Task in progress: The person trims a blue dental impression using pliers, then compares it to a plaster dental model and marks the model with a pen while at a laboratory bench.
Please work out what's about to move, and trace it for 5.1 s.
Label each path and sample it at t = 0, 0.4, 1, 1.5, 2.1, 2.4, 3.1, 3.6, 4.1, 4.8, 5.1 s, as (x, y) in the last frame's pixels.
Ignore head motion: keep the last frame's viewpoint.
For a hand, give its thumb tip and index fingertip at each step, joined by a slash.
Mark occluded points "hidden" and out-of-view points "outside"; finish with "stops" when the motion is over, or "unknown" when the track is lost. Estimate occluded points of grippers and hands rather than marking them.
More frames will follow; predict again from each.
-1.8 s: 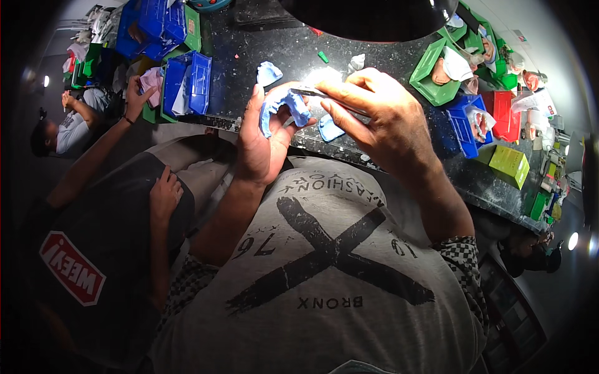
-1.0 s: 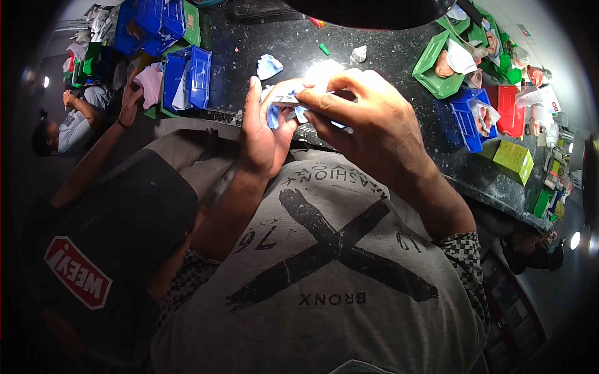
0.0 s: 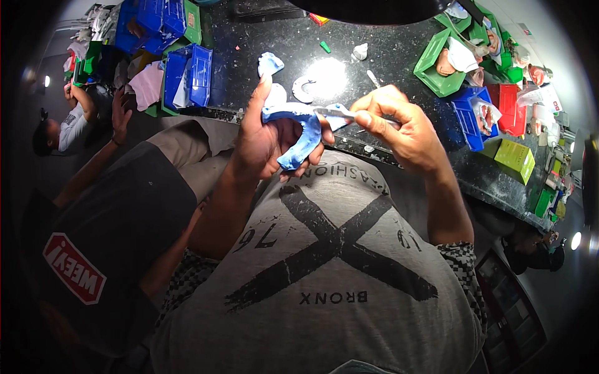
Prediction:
blue horseshoe-shaped dental impression: (307, 134) (311, 139) (315, 149) (316, 152) (312, 146) (317, 150) (322, 153) (325, 157) (325, 160) stops
metal cutting pliers: (344, 114) (364, 107) (339, 107) (316, 110) (348, 101) (344, 111) (351, 121) (348, 114) (341, 127) (353, 128) (354, 131)
left hand: (255, 74)/(329, 127) (251, 76)/(324, 144) (271, 81)/(335, 143) (274, 83)/(332, 143) (276, 81)/(328, 152) (286, 80)/(331, 166) (297, 86)/(335, 167) (297, 87)/(348, 151) (296, 90)/(348, 139) (300, 88)/(349, 159) (301, 90)/(349, 137)
right hand: (357, 118)/(363, 124) (395, 95)/(379, 120) (364, 102)/(353, 126) (334, 109)/(328, 130) (359, 105)/(348, 112) (348, 129)/(370, 129) (344, 140)/(356, 124) (344, 137)/(369, 130) (340, 147)/(351, 136) (347, 142)/(374, 133) (347, 144)/(371, 135)

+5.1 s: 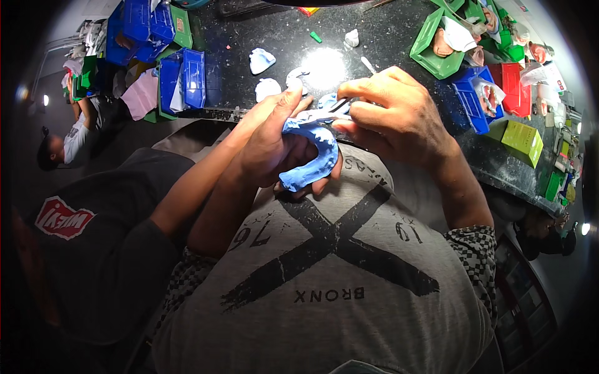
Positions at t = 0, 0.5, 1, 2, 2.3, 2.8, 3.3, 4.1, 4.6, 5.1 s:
blue horseshoe-shaped dental impression: (322, 152) (319, 138) (312, 102) (321, 117) (320, 119) (321, 122) (316, 127) (319, 140) (319, 146) (316, 145)
metal cutting pliers: (328, 112) (403, 79) (424, 90) stops
slim pen-like metal carving tool: (369, 65) (369, 65) (369, 65) (397, 123) (392, 129) (386, 141) (390, 150) (381, 144) stops
left hand: (287, 81)/(342, 125) (280, 78)/(346, 139) (272, 85)/(330, 97) (299, 91)/(311, 88) (294, 94)/(314, 88) (306, 106)/(320, 93) (335, 143)/(323, 104) (317, 122)/(332, 117) (309, 112)/(333, 125) (309, 115)/(329, 124)
right hand: (339, 132)/(364, 120) (402, 82)/(409, 86) (394, 103)/(397, 90) (367, 121)/(368, 101) (353, 129)/(354, 107) (345, 125)/(343, 109) (348, 133)/(347, 126) (359, 129)/(363, 123) stops

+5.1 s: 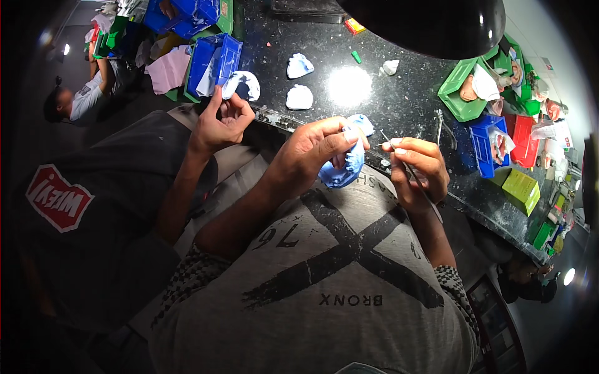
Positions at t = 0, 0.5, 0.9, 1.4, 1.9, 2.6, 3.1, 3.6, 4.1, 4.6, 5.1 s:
blue horseshoe-shaped dental impression: (350, 165) (351, 172) (352, 172) (353, 170) (343, 172) (291, 148) (300, 115) (301, 117) (303, 120) stops
white and blue arch-shaped plaster model: (241, 81) (241, 81) (241, 81) (241, 81) (241, 81) (258, 70) (295, 62) (298, 68) (302, 70) (299, 73) (302, 75)
slim pen-like metal carving tool: (412, 176) (414, 174) (415, 176) (388, 142) (364, 116) (323, 77) (392, 89) (367, 125) (357, 126) (357, 134) (362, 141)
left hand: (352, 137)/(364, 148) (358, 144)/(363, 155) (359, 144)/(363, 155) (359, 140)/(360, 149) (342, 143)/(347, 148) (273, 127)/(293, 122) (273, 75)/(311, 91) (268, 77)/(306, 82) (273, 82)/(303, 77) (269, 80)/(300, 79) (273, 79)/(311, 87)

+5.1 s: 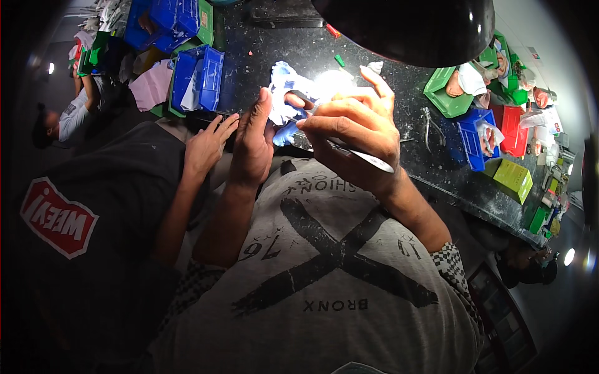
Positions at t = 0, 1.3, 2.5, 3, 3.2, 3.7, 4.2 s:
slim pen-like metal carving tool: (348, 150) (356, 141) (361, 139) (347, 144) (345, 141) (347, 144) (349, 146)
left hand: (255, 91)/(295, 96) (264, 94)/(299, 95) (260, 96)/(290, 89) (257, 98)/(287, 86) (259, 97)/(289, 84) (258, 94)/(284, 83) (257, 91)/(296, 87)
right hand: (317, 134)/(304, 125) (322, 129)/(315, 120) (323, 129)/(316, 116) (310, 137)/(296, 113) (311, 123)/(301, 111) (314, 142)/(300, 120) (316, 134)/(306, 125)

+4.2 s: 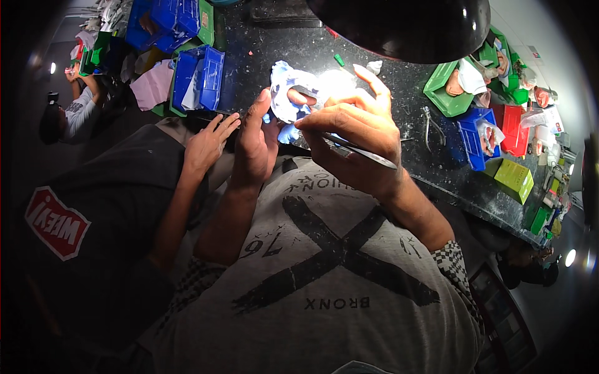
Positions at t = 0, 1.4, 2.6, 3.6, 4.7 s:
blue horseshoe-shaped dental impression: (288, 134) (296, 131) (297, 131) (302, 129) (305, 129)
slim pen-like metal carving tool: (346, 145) (362, 144) (366, 135) (368, 125) (373, 122)
right hand: (314, 133)/(303, 125) (331, 136)/(320, 127) (330, 129)/(325, 122) (324, 124)/(320, 107) (328, 114)/(324, 98)

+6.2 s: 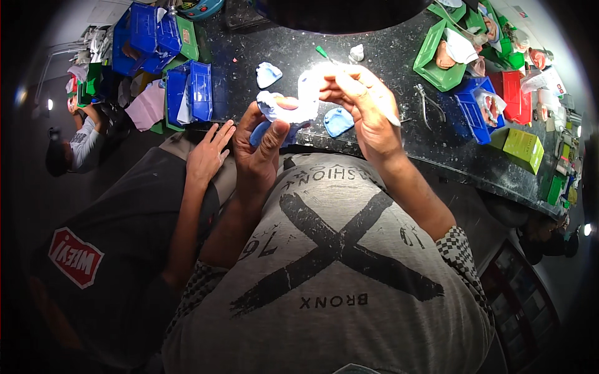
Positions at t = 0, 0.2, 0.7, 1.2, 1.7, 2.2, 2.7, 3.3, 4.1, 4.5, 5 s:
blue horseshoe-shaped dental impression: (285, 134) (286, 133) (294, 131) (300, 113) (305, 120) (307, 128) (308, 127) (305, 119) (308, 120) (306, 122) (300, 115)
white and blue arch-shaped plaster model: (295, 109) (290, 110) (298, 107) (302, 87) (303, 94) (306, 101) (308, 99) (301, 90) (326, 89) (326, 84) (325, 93)
slim pen-like metal carving tool: (373, 98) (376, 109) (375, 120) (377, 120) (376, 120) (376, 118) (376, 118) (379, 117) (380, 105) stops
left hand: (276, 124)/(283, 104) (274, 126)/(278, 102) (279, 125)/(284, 100) (277, 91)/(298, 74) (273, 93)/(304, 75) (273, 96)/(309, 85) (272, 94)/(309, 84) (274, 85)/(303, 77) (300, 90)/(317, 74) (312, 102)/(316, 89) (323, 116)/(321, 96)
right hand: (341, 83)/(331, 80) (356, 95)/(353, 90) (368, 117)/(366, 108) (370, 116)/(368, 108) (370, 114)/(368, 107) (370, 114)/(368, 107) (370, 114)/(368, 107) (369, 109)/(368, 102) (350, 90)/(336, 80) (353, 87)/(338, 78) (353, 85)/(342, 77)

